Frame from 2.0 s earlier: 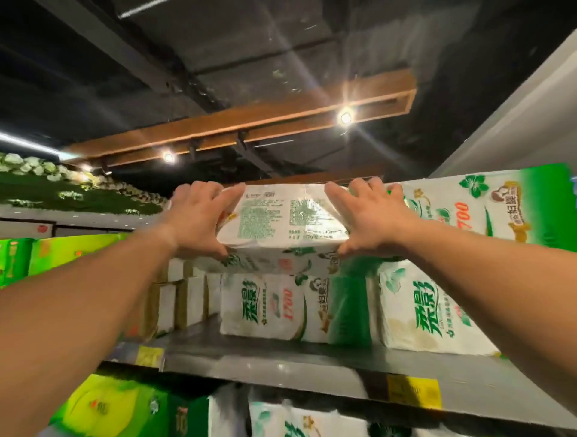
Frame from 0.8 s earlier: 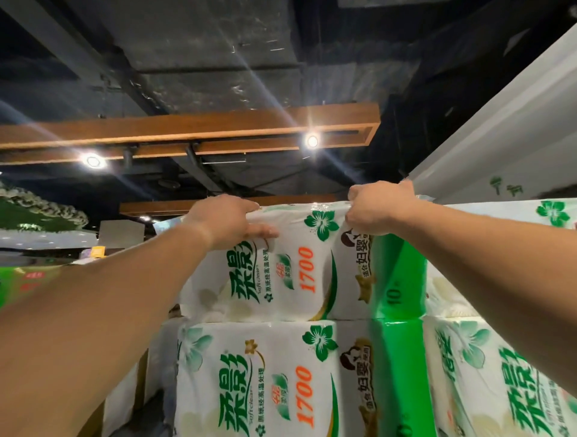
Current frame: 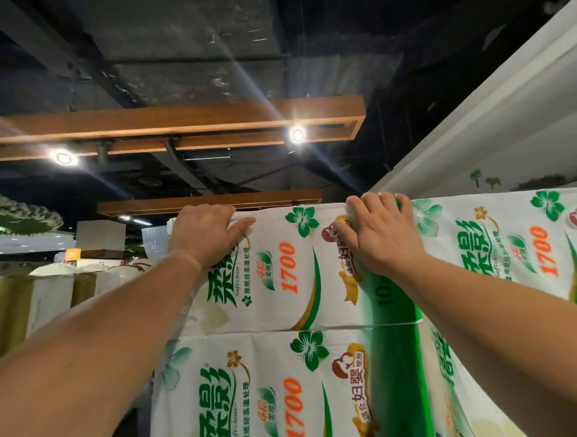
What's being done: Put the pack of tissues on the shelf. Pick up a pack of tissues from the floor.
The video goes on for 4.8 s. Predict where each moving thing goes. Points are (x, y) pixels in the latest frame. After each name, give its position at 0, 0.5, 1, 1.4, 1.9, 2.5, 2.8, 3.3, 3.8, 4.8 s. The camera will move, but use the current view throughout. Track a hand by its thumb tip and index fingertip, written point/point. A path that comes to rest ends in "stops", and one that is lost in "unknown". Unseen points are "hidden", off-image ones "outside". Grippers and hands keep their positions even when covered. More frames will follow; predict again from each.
left hand: (256, 216)/(229, 231) (265, 251)/(251, 210) (451, 335)/(404, 263) outside unknown
right hand: (335, 221)/(350, 209) (341, 239)/(353, 202) outside/(557, 271) outside unknown

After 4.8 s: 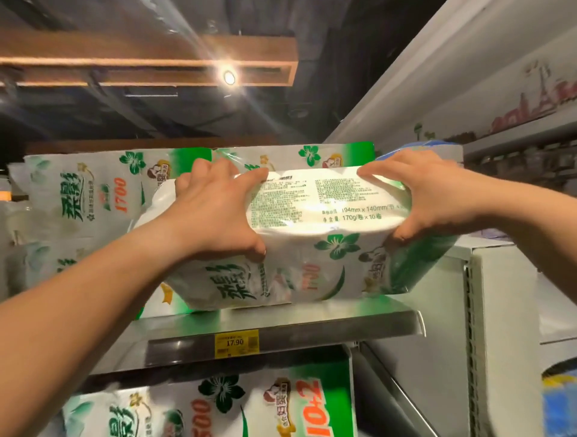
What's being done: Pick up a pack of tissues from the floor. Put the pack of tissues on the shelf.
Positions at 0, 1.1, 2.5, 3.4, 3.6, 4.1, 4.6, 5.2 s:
white and green tissue pack: (302, 236) (313, 269) hidden (322, 265) stops
white and green tissue pack: hidden hidden outside outside outside outside (21, 279) (89, 288)
left hand: (266, 256)/(267, 169) (301, 252)/(297, 219) outside outside outside/(27, 395) outside outside/(6, 210) (53, 285)/(69, 257)
right hand: (381, 249)/(354, 168) (345, 241)/(338, 204) outside outside outside/(130, 392) (31, 338)/(15, 215) (97, 279)/(87, 209) (119, 278)/(148, 241)

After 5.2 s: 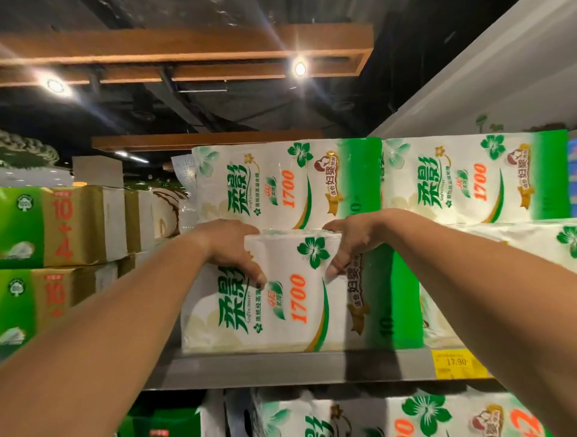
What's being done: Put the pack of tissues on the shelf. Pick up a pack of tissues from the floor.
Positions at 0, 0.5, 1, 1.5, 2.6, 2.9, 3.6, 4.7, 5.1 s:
left hand: (266, 285)/(258, 254) (331, 322)/(310, 252) outside outside outside outside outside outside (525, 134)/(501, 93)
right hand: (333, 281)/(325, 240) (372, 322)/(379, 266) outside outside outside outside outside outside outside/(563, 99)

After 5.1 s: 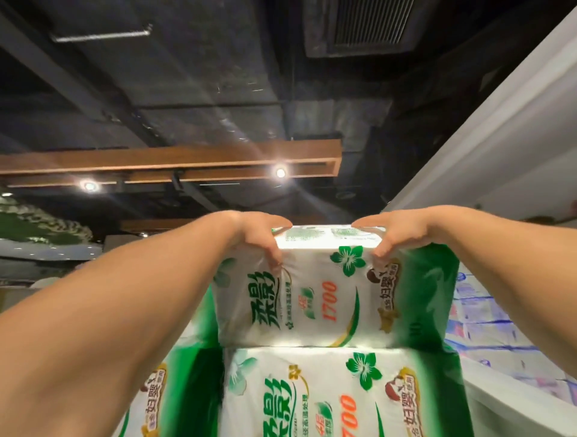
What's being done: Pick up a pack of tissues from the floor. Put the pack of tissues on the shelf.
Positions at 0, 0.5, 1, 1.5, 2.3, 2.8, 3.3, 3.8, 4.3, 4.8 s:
white and green tissue pack: (334, 288) (333, 293) (328, 293) (320, 284) stops
left hand: (277, 269)/(289, 231) (309, 262)/(291, 255) (304, 260)/(280, 243) (291, 397)/(273, 335) outside unknown
right hand: (377, 266)/(351, 233) (365, 247)/(371, 246) (366, 253)/(371, 237) (319, 413)/(335, 364) outside unknown

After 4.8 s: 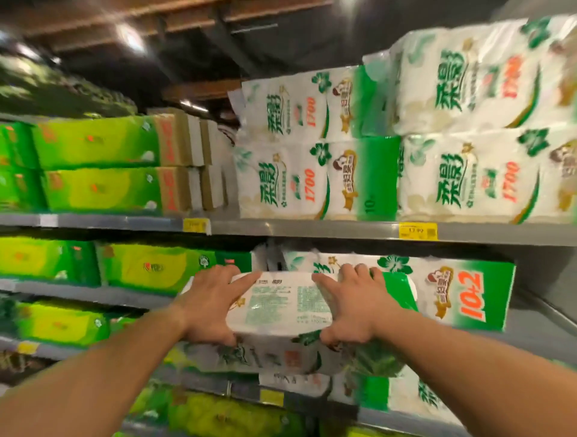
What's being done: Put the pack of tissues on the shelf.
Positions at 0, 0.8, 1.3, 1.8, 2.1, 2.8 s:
white and green tissue pack: (293, 320) (268, 58) (290, 89) (306, 102) (308, 103) (300, 91)
left hand: (239, 343)/(260, 267) (224, 101)/(216, 2) (247, 89)/(253, 34) (279, 85)/(276, 54) (294, 66)/(270, 71) (304, 136)/(289, 102)
right hand: (317, 336)/(312, 268) (294, 79)/outside (310, 66)/(303, 22) (330, 65)/(339, 71) (315, 58)/(339, 63) (361, 127)/(378, 98)

